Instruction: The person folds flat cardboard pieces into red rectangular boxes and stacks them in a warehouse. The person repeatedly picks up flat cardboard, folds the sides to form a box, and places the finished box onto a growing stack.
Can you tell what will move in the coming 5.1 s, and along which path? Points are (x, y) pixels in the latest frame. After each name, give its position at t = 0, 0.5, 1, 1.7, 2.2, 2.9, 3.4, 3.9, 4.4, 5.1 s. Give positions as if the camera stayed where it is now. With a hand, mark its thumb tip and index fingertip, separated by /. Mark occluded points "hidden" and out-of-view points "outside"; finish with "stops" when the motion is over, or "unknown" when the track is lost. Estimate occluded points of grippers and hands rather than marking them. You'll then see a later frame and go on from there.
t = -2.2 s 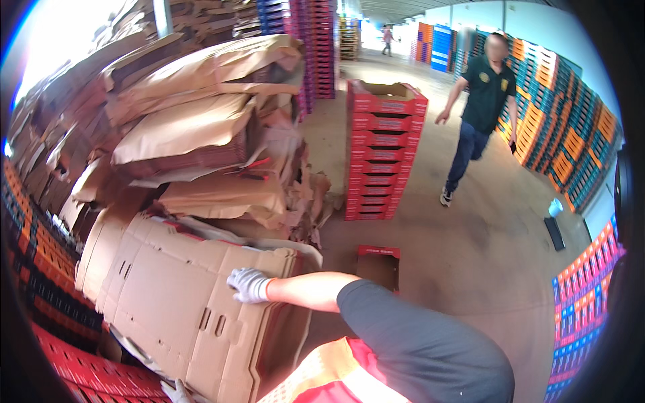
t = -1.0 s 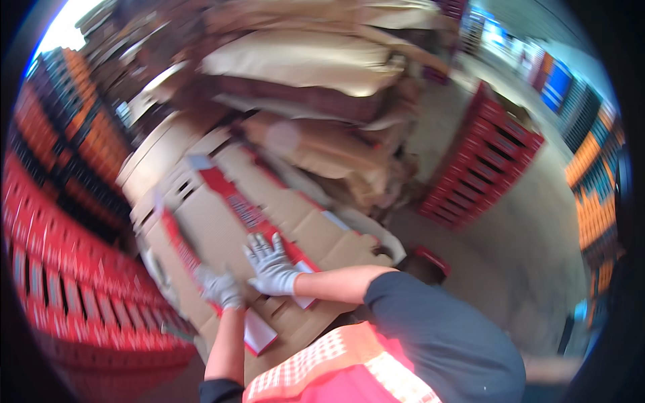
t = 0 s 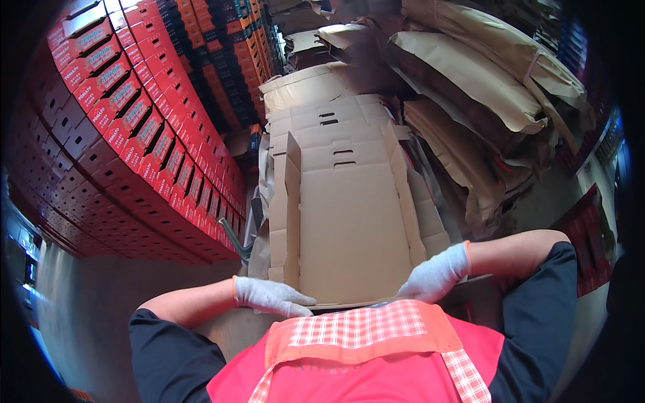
red cardboard tomato box: (348, 227) (346, 193) (310, 194) (308, 184) (309, 196) (363, 156) (344, 143) (336, 143) (349, 184) (360, 212)
left hand: (309, 318)/(311, 301) (282, 228)/(291, 222) (372, 263)/(381, 264) (393, 199)/(359, 148) (348, 150)/(319, 89) (393, 240)/(391, 173) (431, 230)/(346, 156) (399, 240)/(340, 182) (274, 241)/(275, 215) (312, 290)/(326, 259)
right hand: (410, 308)/(402, 300) (403, 196)/(395, 179) (347, 187)/(319, 153) (404, 117)/(418, 124) (343, 165)/(341, 133) (402, 165)/(397, 169) (373, 185)/(394, 173) (312, 86)/(322, 88) (404, 170)/(399, 167) (421, 256)/(418, 234)

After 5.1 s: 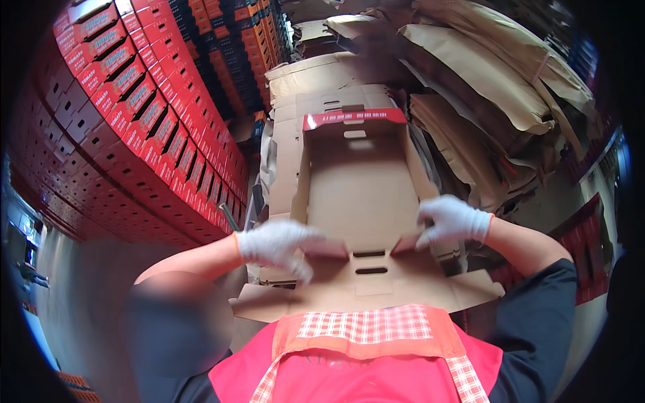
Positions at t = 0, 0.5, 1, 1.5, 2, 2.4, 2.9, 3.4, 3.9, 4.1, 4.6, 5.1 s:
red cardboard tomato box: (361, 201) (350, 176) (351, 158) (350, 162) (368, 186) (339, 190) (335, 184) (363, 165) (403, 160) (403, 155) (332, 185) (368, 147)
left hand: (308, 278)/(323, 248) (286, 214)/(286, 178) (295, 175)/(296, 168) (360, 239)/(378, 240) (395, 182)/(382, 131) (396, 211)/(385, 150) (296, 152)/(308, 126) (350, 253)/(357, 180) (417, 235)/(365, 149) (414, 241)/(385, 169) (269, 252)/(249, 220) (281, 292)/(267, 255)
right hand: (420, 251)/(418, 227) (416, 212)/(403, 168) (403, 165)/(404, 158) (367, 179)/(351, 134) (391, 118)/(408, 101) (399, 138)/(416, 143) (358, 162)/(352, 120) (385, 206)/(384, 198) (376, 182)/(387, 165) (367, 173)/(362, 164) (283, 225)/(282, 178) (410, 247)/(402, 225)

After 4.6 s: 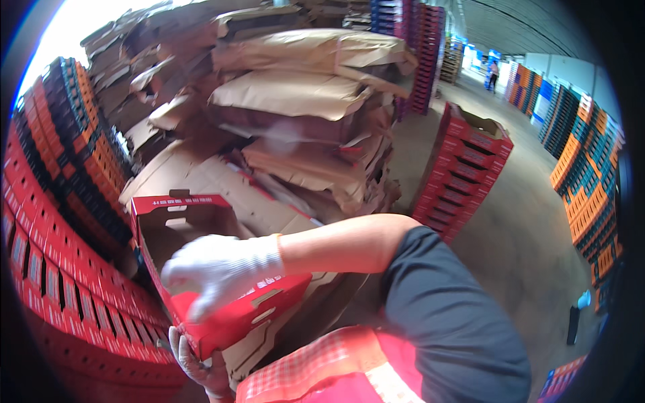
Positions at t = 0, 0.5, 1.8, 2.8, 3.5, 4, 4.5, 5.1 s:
red cardboard tomato box: (217, 267) (229, 224) (414, 291) (357, 282) (357, 282) (357, 282) (357, 282) hidden
red cardboard tomato box: (252, 212) (252, 212) (252, 212) (252, 212) (222, 250) (228, 254) (229, 250) (251, 270)
left hand: (218, 351)/(184, 336) (257, 374)/(221, 355) (397, 335)/(397, 332) (254, 341)/(215, 334) (176, 303)/(181, 298) (234, 285)/(208, 278) (237, 346)/(236, 328) (300, 348)/(295, 349)
right hand: (207, 321)/(181, 286) (312, 268)/(291, 258) (413, 328)/(416, 316) (361, 291)/(353, 288) (282, 205)/(289, 187) (261, 269)/(255, 233) (322, 228)/(313, 231) (363, 280)/(352, 283)

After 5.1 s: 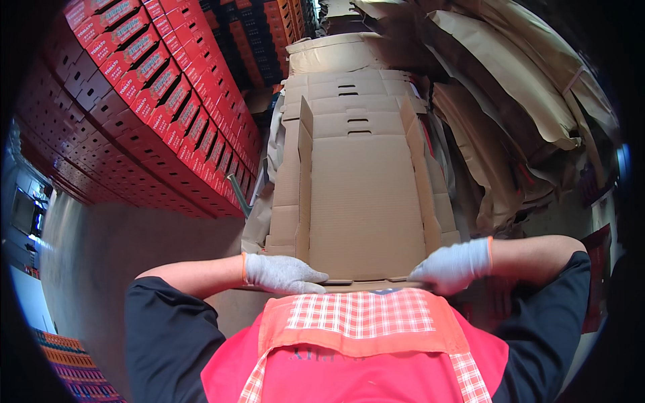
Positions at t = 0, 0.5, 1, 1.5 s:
red cardboard tomato box: (363, 201) (355, 162) (319, 158) (309, 165)
left hand: (327, 293)/(323, 286) (296, 184)/(290, 170) (369, 232)/(379, 237) (391, 164)/(359, 111)
right hand: (430, 296)/(421, 286) (411, 172)/(409, 159) (376, 158)/(342, 121) (386, 90)/(396, 64)

